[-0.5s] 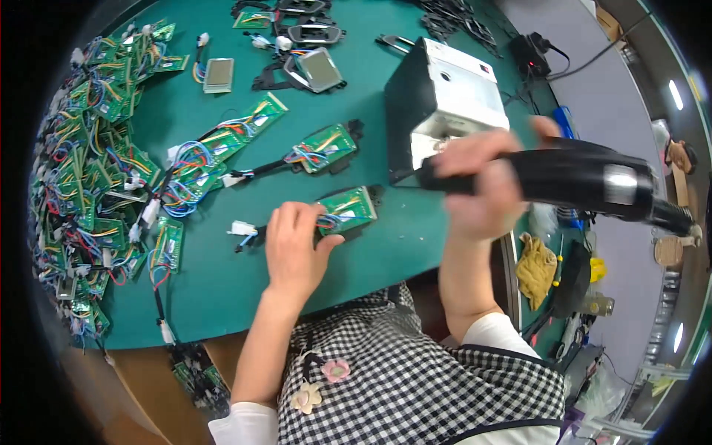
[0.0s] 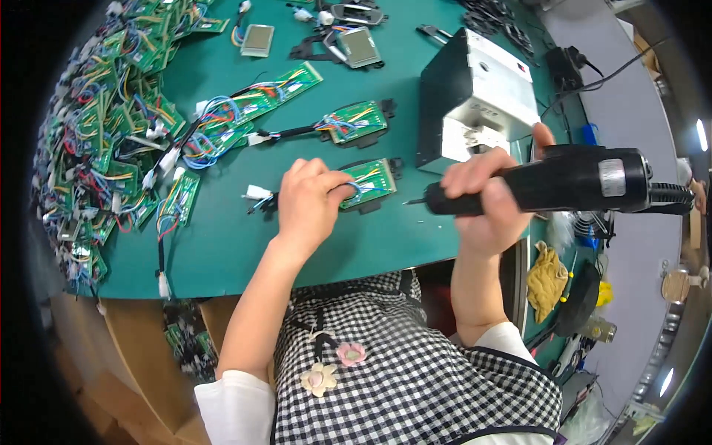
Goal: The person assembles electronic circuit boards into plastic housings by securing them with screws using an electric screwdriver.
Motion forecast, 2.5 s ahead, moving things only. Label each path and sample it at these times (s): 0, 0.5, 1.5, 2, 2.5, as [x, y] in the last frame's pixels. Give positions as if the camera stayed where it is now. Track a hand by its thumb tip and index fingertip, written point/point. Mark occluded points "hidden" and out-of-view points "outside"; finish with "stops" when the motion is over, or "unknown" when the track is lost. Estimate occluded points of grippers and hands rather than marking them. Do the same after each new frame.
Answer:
black electric screwdriver: [545, 185] [436, 117] [530, 178] [518, 185] [539, 205]
green circuit board in black housing with wires: [365, 184] [363, 165] [359, 125] stops
black plastic housing frame: hidden hidden [339, 44] [353, 23] [362, 206]
black plastic housing frame: [317, 50] [317, 50] [327, 51] stops
small grey LCD module with wires: [359, 47] [359, 47] [359, 47] [380, 14] [375, 21]
left hand: [347, 191]/[347, 183] [342, 193]/[344, 192] [318, 68]/[324, 53] [335, 16]/[331, 13] [335, 224]/[339, 216]
right hand: [496, 183]/[530, 120] [339, 186]/[353, 109] [471, 189]/[499, 131] [458, 198]/[487, 140] [509, 212]/[531, 154]

